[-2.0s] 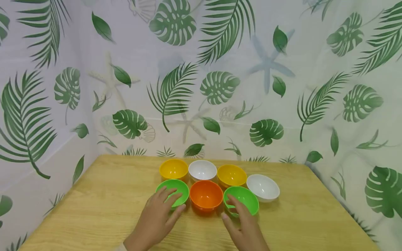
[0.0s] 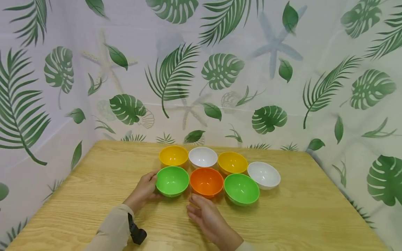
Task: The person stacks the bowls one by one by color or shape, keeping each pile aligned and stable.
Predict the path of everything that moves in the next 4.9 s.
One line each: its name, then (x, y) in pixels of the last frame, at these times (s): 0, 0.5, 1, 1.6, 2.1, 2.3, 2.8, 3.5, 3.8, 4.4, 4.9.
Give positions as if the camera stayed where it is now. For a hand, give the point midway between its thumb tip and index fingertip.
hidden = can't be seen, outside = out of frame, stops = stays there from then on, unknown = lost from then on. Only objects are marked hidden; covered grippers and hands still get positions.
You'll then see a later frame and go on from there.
green plastic bowl: (172, 181) (171, 179) (174, 180) (183, 179) (196, 184) (201, 187) (210, 198) (214, 211) (215, 216) (214, 221) (214, 220)
left hand: (169, 169) (167, 167) (170, 167) (177, 167) (190, 174) (194, 179) (203, 190) (208, 201) (208, 209) (208, 213) (209, 213)
right hand: (200, 190) (198, 186) (199, 182) (204, 178) (213, 181) (218, 184) (226, 194) (232, 206) (232, 210) (232, 215) (232, 215)

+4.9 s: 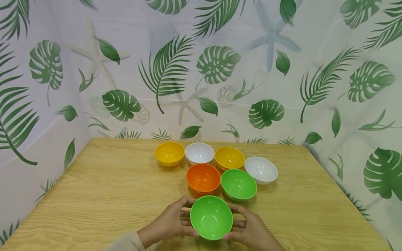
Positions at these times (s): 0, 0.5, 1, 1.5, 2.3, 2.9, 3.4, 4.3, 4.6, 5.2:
left hand: (205, 210) (206, 208) (206, 208) (204, 195) (226, 165) (230, 159) (232, 161) (234, 165) (233, 164) (230, 162)
right hand: (229, 212) (229, 212) (229, 211) (232, 208) (250, 188) (272, 180) (262, 186) (256, 184) stops

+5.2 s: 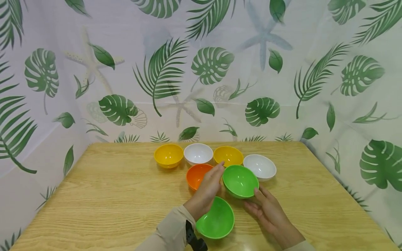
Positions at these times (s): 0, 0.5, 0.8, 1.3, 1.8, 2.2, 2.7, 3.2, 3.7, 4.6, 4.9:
green plastic bowl: (241, 181) (240, 181) (237, 182) (237, 183) (236, 179) (233, 178) (226, 181) (221, 185) (217, 199) (213, 213) (212, 214)
left hand: (228, 160) (223, 162) (226, 164) (227, 170) (225, 165) (224, 171) (217, 172) (213, 179) (211, 189) (208, 203) (208, 204)
right hand: (258, 181) (256, 179) (253, 178) (255, 179) (250, 179) (248, 179) (243, 181) (239, 184) (233, 193) (229, 204) (229, 206)

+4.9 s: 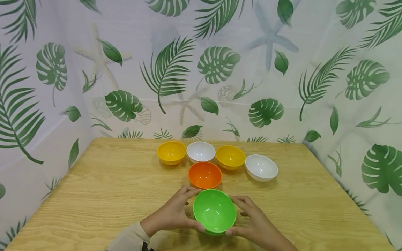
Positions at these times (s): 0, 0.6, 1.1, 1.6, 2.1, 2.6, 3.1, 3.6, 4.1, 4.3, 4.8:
left hand: (210, 201) (209, 202) (209, 201) (209, 200) (207, 190) (196, 155) (193, 153) (198, 161) stops
right hand: (230, 204) (230, 204) (230, 204) (231, 201) (234, 198) (241, 189) (253, 178) (253, 173) (251, 165) (248, 162) (235, 165)

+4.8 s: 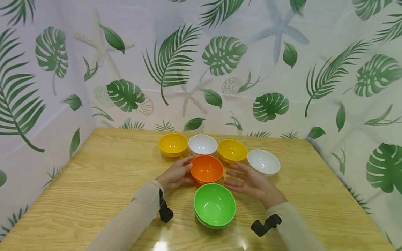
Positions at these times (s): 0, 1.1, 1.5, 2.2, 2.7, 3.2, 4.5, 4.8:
orange plastic bowl: (207, 169) (208, 167) (208, 167) (213, 161) (216, 162) (220, 169) (217, 195) (216, 198)
left hand: (201, 157) (202, 155) (202, 155) (207, 152) (210, 153) (214, 160) (212, 185) (211, 188)
right hand: (238, 160) (228, 164) (224, 166) (228, 162) (231, 163) (237, 167) (232, 190) (231, 193)

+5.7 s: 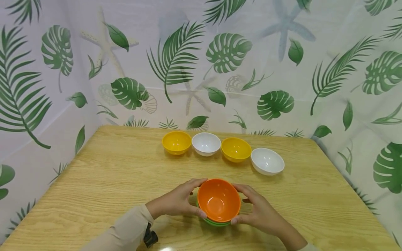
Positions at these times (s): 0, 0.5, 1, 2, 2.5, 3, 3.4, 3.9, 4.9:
orange plastic bowl: (219, 200) (220, 200) (220, 202) (229, 201) stops
left hand: (214, 190) (214, 189) (214, 188) (252, 157) (252, 147) (255, 157) (256, 161) stops
right hand: (233, 194) (234, 194) (235, 193) (272, 173) (286, 169) (294, 171) (289, 167) (287, 165) (280, 164)

